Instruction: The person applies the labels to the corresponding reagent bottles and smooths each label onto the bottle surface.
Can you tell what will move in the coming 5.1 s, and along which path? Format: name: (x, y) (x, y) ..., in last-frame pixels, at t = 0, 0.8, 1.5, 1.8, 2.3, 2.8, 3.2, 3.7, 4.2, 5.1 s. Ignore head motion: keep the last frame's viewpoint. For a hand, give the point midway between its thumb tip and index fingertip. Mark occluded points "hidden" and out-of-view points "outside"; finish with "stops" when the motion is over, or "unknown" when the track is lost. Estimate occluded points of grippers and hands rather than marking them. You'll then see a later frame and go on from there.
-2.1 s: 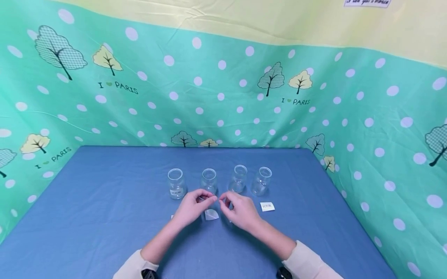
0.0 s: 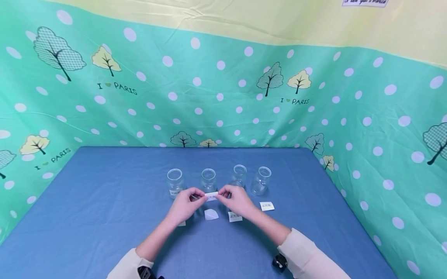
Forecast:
left hand: (203, 200) (201, 197) (201, 196) (202, 195) (201, 195) (201, 195) (200, 194) (199, 187) stops
right hand: (213, 198) (213, 196) (213, 195) (212, 194) (212, 194) (213, 194) (212, 189) stops

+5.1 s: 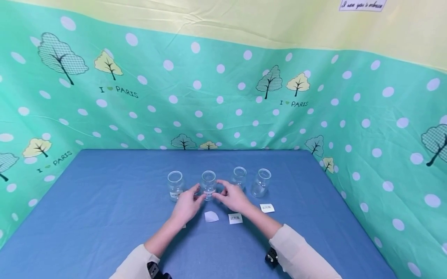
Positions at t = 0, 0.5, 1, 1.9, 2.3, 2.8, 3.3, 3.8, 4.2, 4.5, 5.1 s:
white handwritten sticker label: (235, 219) (235, 219) (235, 219) (236, 219) (236, 218) (236, 218) (236, 218) (236, 211) (235, 209) (235, 208) (234, 205)
left hand: (199, 190) (199, 189) (205, 199) (229, 219) (230, 221) (228, 221) (229, 221) (228, 213) (226, 211) stops
right hand: (211, 188) (213, 186) (220, 197) (236, 216) (236, 220) (236, 220) (236, 220) (236, 215) (235, 212) (235, 211) (234, 207)

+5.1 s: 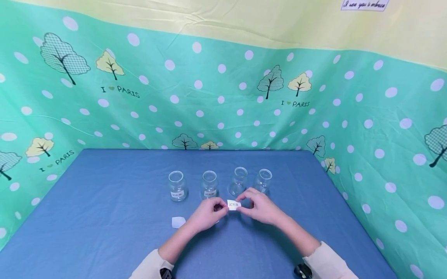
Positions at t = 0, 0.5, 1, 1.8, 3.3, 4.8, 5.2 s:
white handwritten sticker label: (234, 205) (233, 205) (233, 207) (233, 206) (245, 194) stops
pale label backing paper: hidden hidden hidden hidden (234, 203) (236, 213) (236, 215)
left hand: (225, 211) (228, 210) (229, 210) (229, 211) (226, 210) (229, 220) (230, 220)
right hand: (234, 208) (230, 211) (230, 210) (230, 209) (249, 193) stops

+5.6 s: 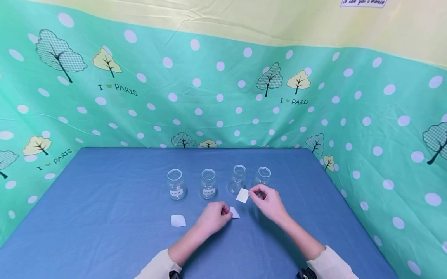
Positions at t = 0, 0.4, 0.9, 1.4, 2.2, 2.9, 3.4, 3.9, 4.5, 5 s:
white handwritten sticker label: (243, 195) (243, 196) (243, 196) (241, 197) (237, 199) (236, 199) stops
left hand: (227, 217) (225, 218) (225, 216) (225, 212) (229, 205) (230, 202) (229, 200) stops
right hand: (247, 195) (247, 195) (246, 196) (244, 196) (240, 199) (236, 203) (232, 207) (233, 207) (237, 197) (238, 198)

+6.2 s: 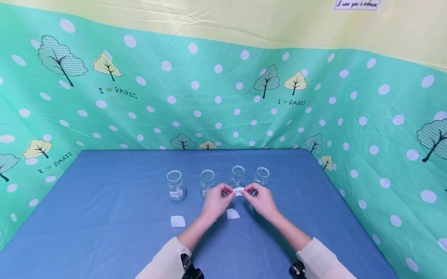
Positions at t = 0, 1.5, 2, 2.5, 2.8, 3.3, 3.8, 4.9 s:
left hand: (232, 194) (230, 190) (229, 189) (228, 186) (229, 184) (229, 183) (228, 183) (229, 187)
right hand: (240, 193) (240, 191) (240, 190) (240, 186) (239, 184) (241, 183) (239, 184) (239, 187)

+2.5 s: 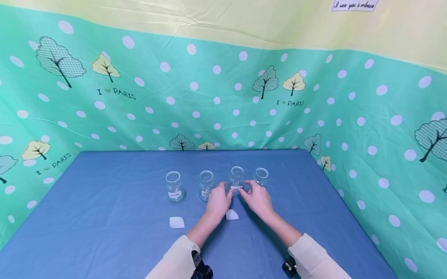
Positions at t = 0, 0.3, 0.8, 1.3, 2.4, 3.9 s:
left hand: (227, 187) (228, 184) (228, 184) (227, 184) (228, 187) (255, 208)
right hand: (239, 186) (238, 185) (240, 184) (238, 184) (238, 188) (264, 206)

